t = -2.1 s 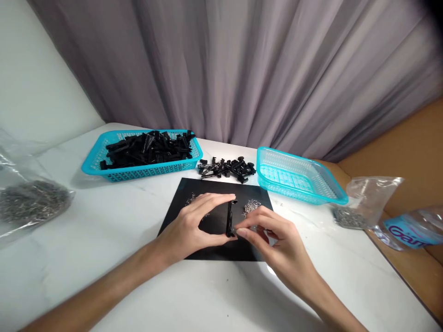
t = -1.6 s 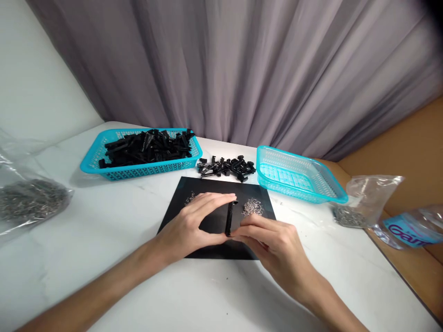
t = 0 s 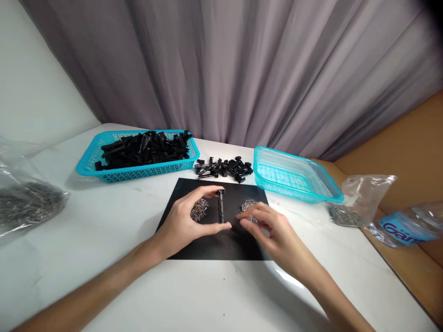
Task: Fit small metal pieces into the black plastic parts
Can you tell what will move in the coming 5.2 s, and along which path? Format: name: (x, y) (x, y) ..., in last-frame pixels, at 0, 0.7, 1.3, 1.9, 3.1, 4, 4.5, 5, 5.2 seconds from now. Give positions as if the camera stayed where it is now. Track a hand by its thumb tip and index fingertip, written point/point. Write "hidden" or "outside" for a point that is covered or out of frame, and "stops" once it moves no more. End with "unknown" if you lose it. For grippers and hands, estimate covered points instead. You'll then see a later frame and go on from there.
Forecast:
black plastic part: (221, 207) (218, 203) (226, 217) (227, 222) (229, 229) (226, 218) (226, 218) (224, 211) (225, 214)
thin metal hand tool: hidden hidden hidden (254, 234) (253, 237) (255, 227) (246, 227) (254, 218) (252, 220)
left hand: (227, 223)/(221, 189) (226, 219)/(220, 188) (230, 236)/(230, 201) (224, 233)/(232, 203) (228, 240)/(238, 211) (233, 240)/(226, 203) (231, 239)/(227, 204) (233, 234)/(227, 193) (234, 238)/(229, 196)
right hand: (245, 220)/(236, 222) (242, 230)/(233, 230) (248, 222)/(234, 222) (231, 236)/(231, 239) (226, 248)/(235, 247) (262, 212)/(249, 228) (244, 228)/(243, 234) (255, 210)/(252, 223) (253, 210)/(250, 224)

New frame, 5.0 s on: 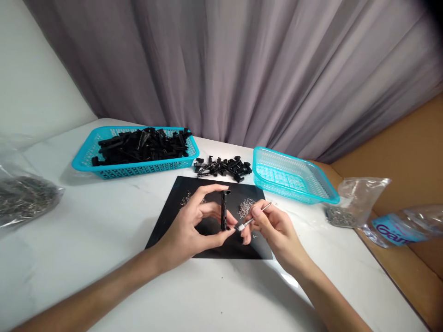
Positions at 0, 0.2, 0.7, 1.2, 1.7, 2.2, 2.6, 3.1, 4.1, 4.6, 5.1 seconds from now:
black plastic part: (224, 210) (225, 213) (219, 204) (223, 211) (228, 219) (228, 222) (228, 226) (227, 229) (226, 219) stops
thin metal hand tool: (253, 218) (252, 219) (255, 220) (257, 222) (249, 231) (239, 242) (243, 235) (248, 235) (257, 223) (248, 229) (266, 208)
left hand: (232, 233)/(227, 192) (234, 236)/(229, 195) (230, 224)/(222, 188) (232, 230)/(228, 193) (231, 239)/(231, 197) (228, 239)/(233, 202) (225, 235)/(236, 205) (225, 236)/(238, 209) (231, 240)/(228, 206) (225, 239)/(225, 208) (230, 239)/(225, 205)
right hand: (255, 209)/(251, 222) (253, 209)/(249, 223) (240, 223)/(238, 225) (244, 220)/(243, 228) (237, 233)/(234, 240) (241, 239)/(233, 245) (232, 242)/(235, 247) (225, 240)/(234, 245) (250, 225)/(245, 233) (238, 233)/(233, 244) (265, 204)/(254, 220)

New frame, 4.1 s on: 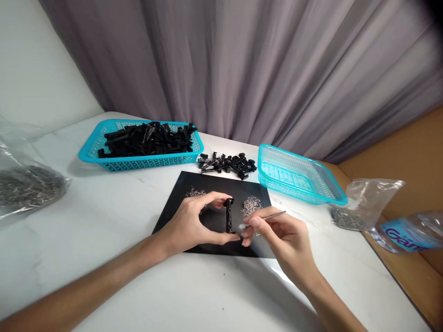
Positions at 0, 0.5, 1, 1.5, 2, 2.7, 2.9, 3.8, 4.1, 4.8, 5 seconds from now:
black plastic part: (229, 215) (225, 217) (228, 214) (290, 164) hidden hidden hidden hidden hidden (285, 175) (285, 175)
black plastic part: hidden hidden hidden hidden hidden (197, 162) (194, 168) (209, 184) (210, 185) (211, 191) (213, 191)
thin metal hand tool: (262, 219) (251, 225) (271, 205) hidden hidden (265, 240) (262, 254) hidden hidden hidden hidden
small metal pin: hidden hidden (257, 233) (257, 233) (257, 233) (251, 228) (248, 231) hidden hidden hidden hidden
left hand: (233, 236)/(231, 202) (227, 234)/(228, 203) (232, 235)/(228, 201) (218, 202)/(216, 184) (199, 180)/(200, 176) (195, 168)/(195, 173) (198, 170)/(195, 173) (214, 194)/(213, 178) (215, 196)/(215, 180) (217, 200)/(219, 183) (219, 202)/(220, 184)
right hand: (254, 221)/(248, 229) (241, 229)/(235, 240) (270, 201)/(258, 217) (291, 175)/(286, 177) (290, 176)/(281, 176) (261, 243)/(249, 239) (266, 256)/(244, 237) (277, 193)/(269, 192) (281, 187)/(276, 190) (280, 182)/(275, 183) (281, 181)/(278, 182)

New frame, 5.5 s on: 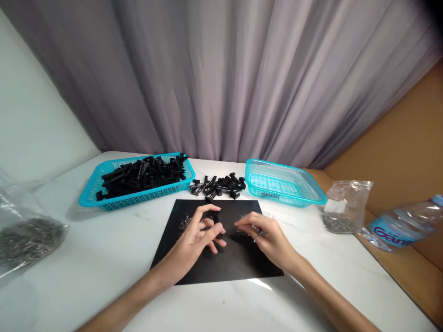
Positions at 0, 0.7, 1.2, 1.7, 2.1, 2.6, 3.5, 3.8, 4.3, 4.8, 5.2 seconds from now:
black plastic part: (215, 220) (220, 230) (220, 231) (219, 232) (221, 229) (222, 233) (224, 235) (225, 237) (232, 249) (233, 250) (235, 251)
thin metal hand tool: (258, 236) (259, 239) (255, 236) (254, 234) (262, 233) (263, 232) (260, 238) (258, 239) (259, 241) (257, 247) (256, 255)
left hand: (219, 222)/(218, 211) (227, 247)/(221, 243) (230, 249)/(221, 218) (219, 223)/(220, 211) (221, 228)/(226, 221) (222, 235)/(227, 228) (228, 255)/(227, 218) (228, 257)/(227, 220) (237, 272)/(233, 228) (237, 275)/(234, 231) (239, 275)/(236, 231)
right hand: (244, 227)/(237, 230) (238, 231)/(234, 233) (234, 235)/(235, 240) (234, 234)/(236, 237) (236, 233)/(234, 234) (238, 229)/(238, 231) (237, 234)/(237, 233) (236, 234)/(237, 238) (239, 231)/(236, 234) (238, 232)/(237, 237) (241, 234)/(235, 235)

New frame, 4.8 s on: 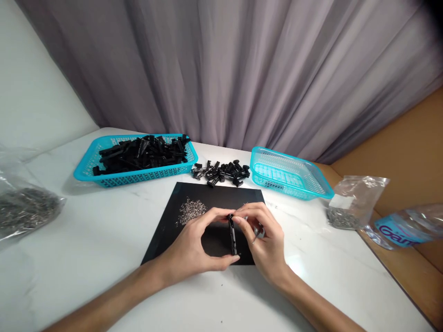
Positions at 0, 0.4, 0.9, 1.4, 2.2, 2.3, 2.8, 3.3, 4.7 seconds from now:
thin metal hand tool: (258, 234) (257, 243) (254, 247) (262, 238) (265, 211) (267, 214) (261, 214) (271, 206) (256, 216)
right hand: (240, 218)/(238, 223) (242, 220)/(236, 221) (245, 222)/(234, 222) (241, 224)/(232, 220) (268, 197)/(255, 216) (257, 201)/(249, 219) (235, 223)/(240, 222) (265, 195)/(250, 214) (248, 213)/(241, 219)

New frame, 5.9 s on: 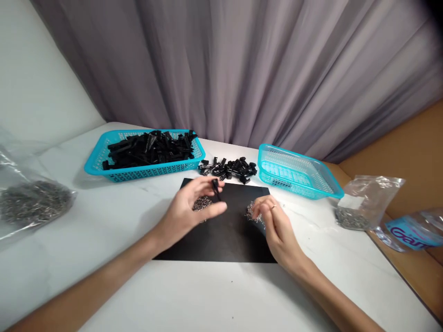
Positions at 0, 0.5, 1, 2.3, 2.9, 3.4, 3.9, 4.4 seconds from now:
black plastic part: (217, 191) (178, 165) (213, 197) (227, 213) (230, 220) (232, 226) (232, 232) (232, 225)
thin metal hand tool: (268, 208) (190, 244) (249, 225) (251, 219) (248, 230) (243, 239) (244, 239) (248, 226)
left hand: (226, 205)/(220, 183) (188, 167)/(180, 160) (219, 216)/(217, 180) (228, 233)/(231, 195) (227, 231)/(238, 201) (230, 235)/(241, 206) (229, 238)/(243, 215) (228, 232)/(240, 205)
right hand: (266, 207)/(255, 221) (182, 245)/(177, 224) (226, 222)/(221, 225) (239, 221)/(239, 227) (237, 236)/(235, 239) (240, 244)/(238, 250) (233, 250)/(238, 250) (233, 243)/(240, 238)

